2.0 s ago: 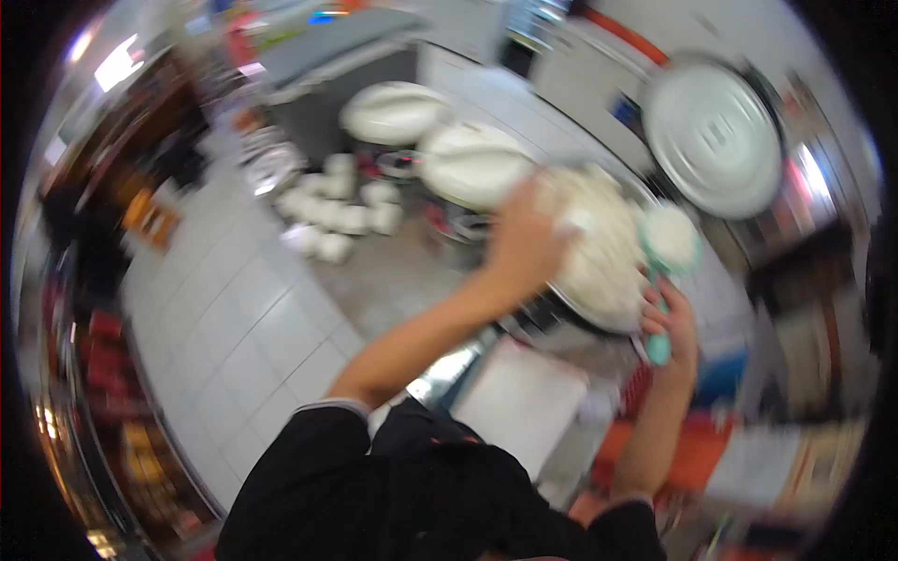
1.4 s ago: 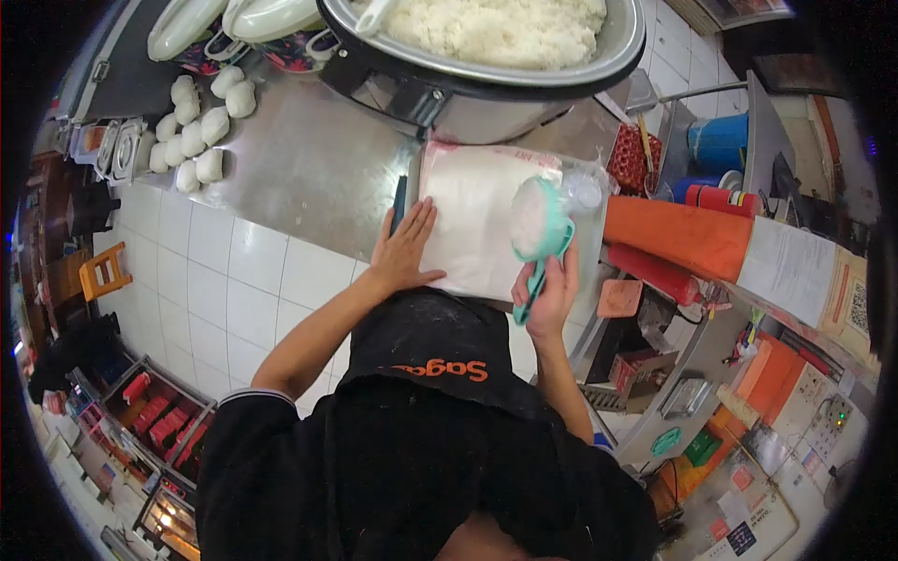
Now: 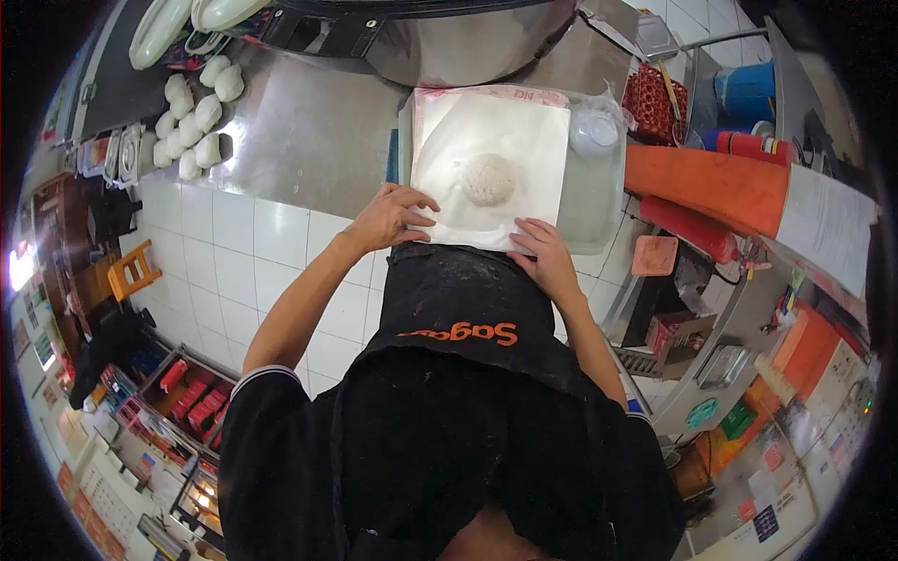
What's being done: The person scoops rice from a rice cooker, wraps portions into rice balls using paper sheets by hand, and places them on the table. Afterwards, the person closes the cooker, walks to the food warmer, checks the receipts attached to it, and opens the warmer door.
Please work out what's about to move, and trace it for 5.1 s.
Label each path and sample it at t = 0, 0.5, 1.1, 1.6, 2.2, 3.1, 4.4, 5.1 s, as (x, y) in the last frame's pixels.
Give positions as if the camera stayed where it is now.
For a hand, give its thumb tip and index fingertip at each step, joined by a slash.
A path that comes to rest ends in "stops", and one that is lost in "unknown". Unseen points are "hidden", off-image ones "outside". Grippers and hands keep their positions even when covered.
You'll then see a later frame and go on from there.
white paper rice wrapper: (490, 171) (489, 171) (489, 172) (487, 177) (487, 171) (485, 159) (485, 186) (487, 190)
left hand: (425, 241)/(430, 226) (427, 234)/(427, 226) (426, 227)/(435, 212) (421, 216)/(429, 210) (421, 183)/(415, 192) (456, 148)/(455, 134) (455, 174)/(473, 150) (461, 215)/(473, 199)
right hand: (512, 255)/(516, 237) (516, 251)/(516, 236) (532, 247)/(532, 233) (544, 228)/(539, 223) (539, 178)/(542, 183) (498, 138)/(496, 114) (503, 217)/(490, 192) (505, 227)/(495, 206)

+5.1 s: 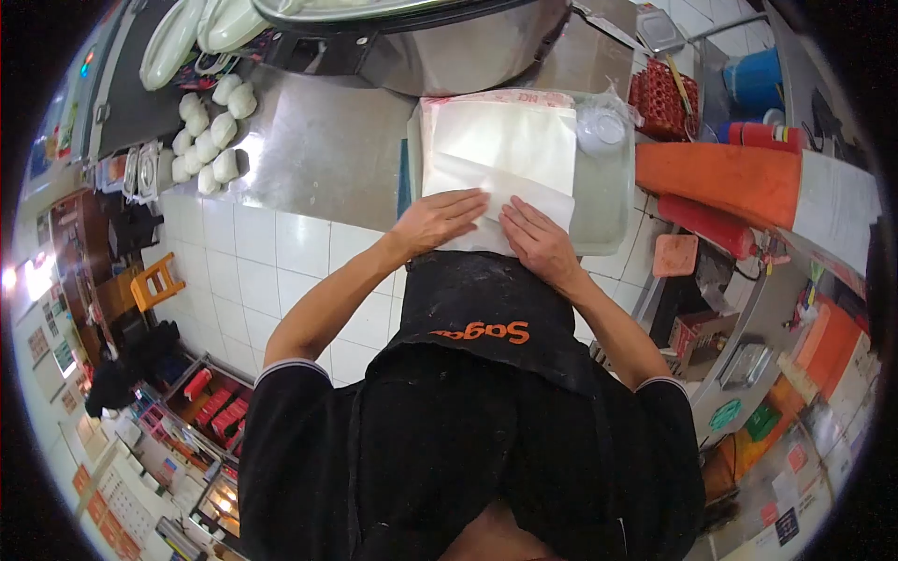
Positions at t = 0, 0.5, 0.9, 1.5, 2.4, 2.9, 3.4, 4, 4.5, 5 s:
white paper rice wrapper: (497, 199) (500, 196) (520, 195) (517, 199) (507, 209) (506, 209) (496, 223) (470, 243) (334, 160) (248, 138)
left hand: (472, 225)/(483, 209) (457, 192)/(466, 182) (486, 172)/(494, 147) (479, 199)/(481, 185) (475, 203)/(480, 195) (478, 205)/(488, 190) (473, 208)/(482, 197) (482, 269)/(486, 241) (346, 171)/(321, 151) (247, 139)/(223, 143)
right hand: (515, 236)/(504, 215) (532, 218)/(536, 215) (533, 211)/(544, 200) (534, 238)/(537, 224) (531, 212)/(528, 205) (530, 202)/(511, 189) (499, 229)/(493, 210) (478, 251)/(492, 223) (428, 143)/(446, 140) outside

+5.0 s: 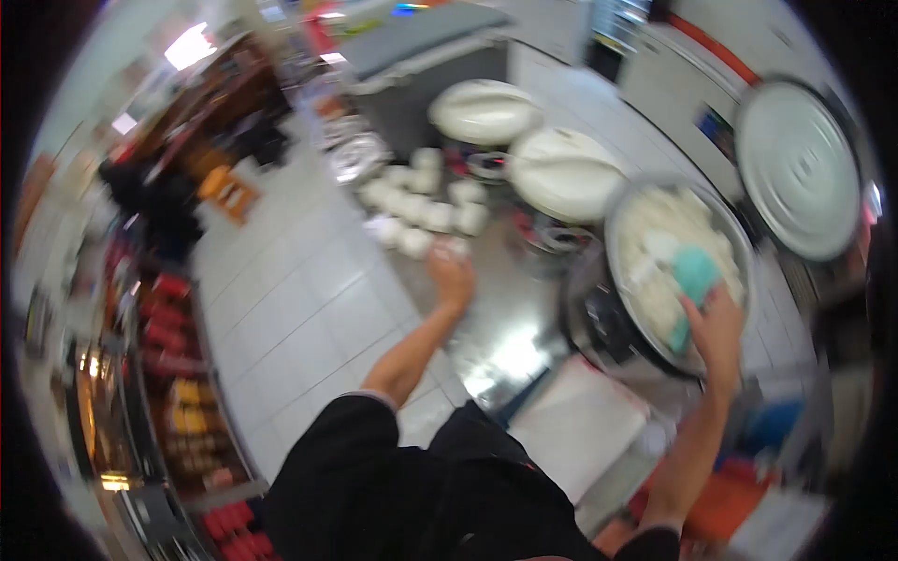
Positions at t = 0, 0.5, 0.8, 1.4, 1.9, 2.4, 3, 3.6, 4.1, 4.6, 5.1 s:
teal rice scoop: (692, 283) (748, 253) (731, 249) (732, 291) (747, 269) (729, 257) (711, 260) (730, 253) (729, 259) (740, 254) (742, 249)
white rice paddle: (655, 252) (672, 248) (669, 241) (682, 204) (723, 183) (729, 202) (685, 249) (726, 226) (719, 228) (713, 227) (709, 221)
left hand: (463, 258)/(449, 240) (663, 265)/(653, 241) (653, 237)/(645, 225) (665, 215)/(666, 206) (711, 207)/(710, 200) (718, 229)/(715, 225) (669, 277)/(665, 271) (713, 267)/(706, 248) (708, 271)/(703, 251) (692, 261)/(690, 254) (688, 238)/(680, 240)
right hand: (685, 300)/(705, 292) (758, 283)/(770, 269) (750, 270)/(751, 270) (740, 311)/(733, 307) (744, 280)/(741, 283) (729, 272)/(724, 275) (710, 275)/(712, 288) (729, 265)/(723, 266) (727, 271)/(724, 276) (736, 261)/(730, 267) (742, 264)/(728, 259)

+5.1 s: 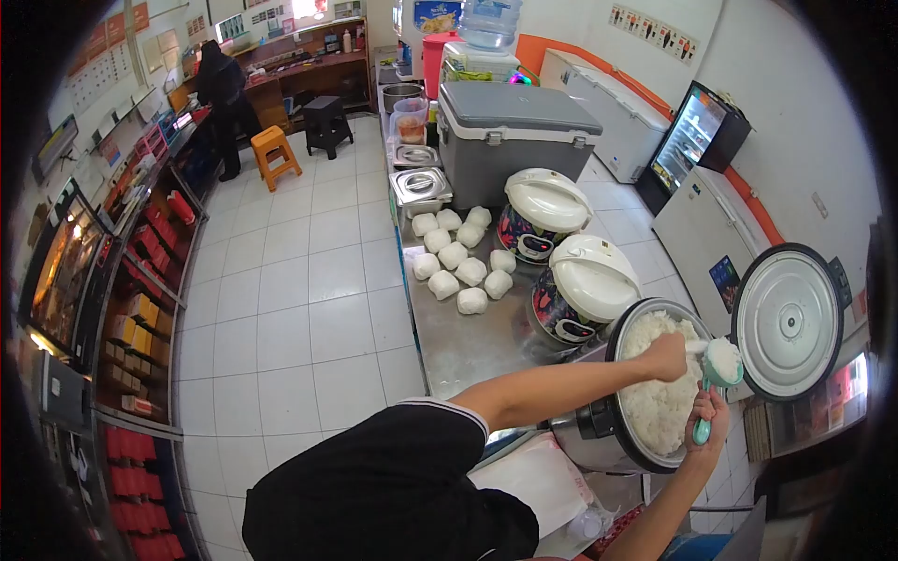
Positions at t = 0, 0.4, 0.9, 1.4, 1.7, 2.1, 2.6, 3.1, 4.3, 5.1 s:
teal rice scoop: (717, 376) (713, 379) (717, 380) (702, 417) (636, 501) (558, 529) (644, 500) (653, 442) stops
white rice paddle: (697, 346) (695, 354) (682, 327) (663, 348) (663, 348) hidden hidden hidden hidden hidden
white paper rice wrapper: (537, 482) (537, 482) (537, 482) (537, 482) (537, 482) (537, 482) (537, 482) (537, 482) (530, 500) (533, 499)
portion of white rice: (724, 359) (720, 363) (724, 362) (712, 400) (647, 492) (579, 500) (522, 501) stops
left hand: (677, 355)/(670, 356) (680, 358)/(672, 366) (670, 355)/(671, 342) (564, 492)/(557, 488) (505, 502)/(525, 481) (482, 507)/(516, 463) (465, 504)/(490, 491) (465, 498)/(471, 494) (502, 483)/(493, 487) (532, 465)/(535, 456)
right hand: (715, 386)/(704, 380) (710, 387)/(697, 382) (713, 394)/(702, 380) (694, 440)/(695, 430) (623, 520)/(622, 506) (558, 539)/(586, 533) (631, 515)/(664, 515) (553, 513)/(554, 507) (529, 539)/(527, 536) (551, 490)/(562, 481)

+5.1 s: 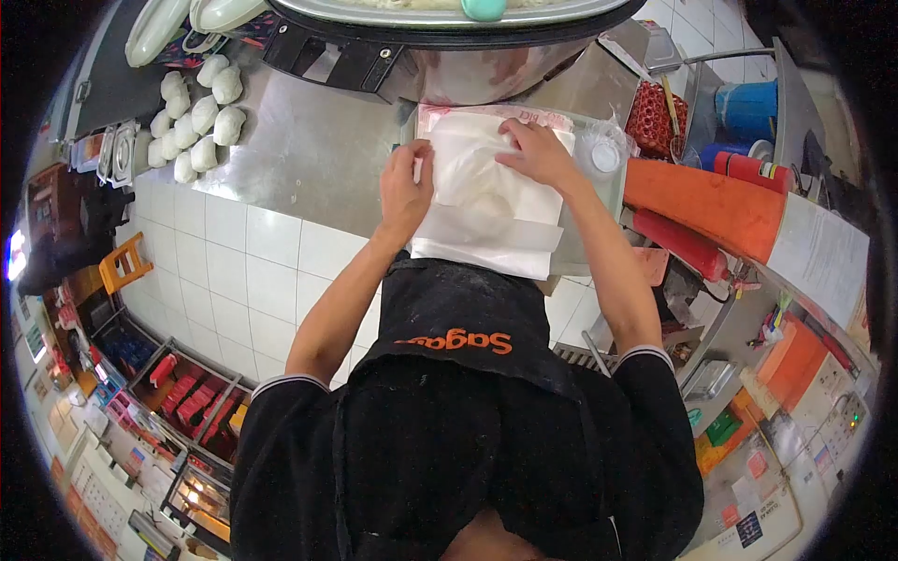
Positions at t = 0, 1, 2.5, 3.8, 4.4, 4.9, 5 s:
white paper rice wrapper: (491, 189) (488, 197) (484, 231) (486, 222) (488, 231) (468, 224) (459, 220)
left hand: (438, 162)/(427, 152) (449, 174)/(424, 127) (467, 276)/(486, 267) (462, 222)/(455, 216) (466, 221)/(472, 209) (445, 207)/(455, 201) (427, 196)/(442, 194)
right hand: (502, 157)/(506, 134) (539, 185)/(537, 161) (501, 249)/(493, 222) (508, 233)/(516, 231) (515, 224)/(502, 212) (481, 234)/(479, 207) (484, 230)/(480, 207)

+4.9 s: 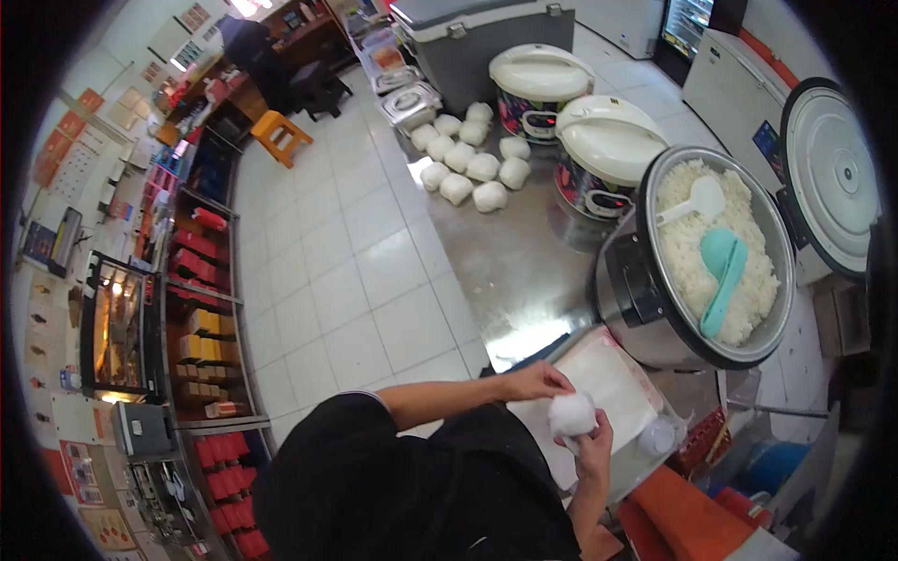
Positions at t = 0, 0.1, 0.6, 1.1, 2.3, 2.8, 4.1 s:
teal rice scoop: (723, 269) (723, 269) (723, 269) (723, 269) (741, 204) (768, 272) (775, 252)
white rice paddle: (697, 201) (697, 201) (697, 201) hidden (712, 190) (720, 177) (772, 205)
white paper rice wrapper: (571, 414) (570, 408) (543, 398) (515, 262) (518, 212) stops
left hand: (567, 394)/(572, 395) (569, 379)/(571, 385) (535, 427)/(549, 408) (520, 278)/(520, 245) (697, 199)/(692, 182) (700, 172)/(698, 170) (760, 216)/(751, 222)
right hand: (570, 426)/(581, 410) (572, 425)/(582, 411) (532, 405)/(552, 393) (608, 297)/(615, 294) (765, 217)/(760, 206) (773, 292)/(756, 274) (761, 266)/(762, 263)

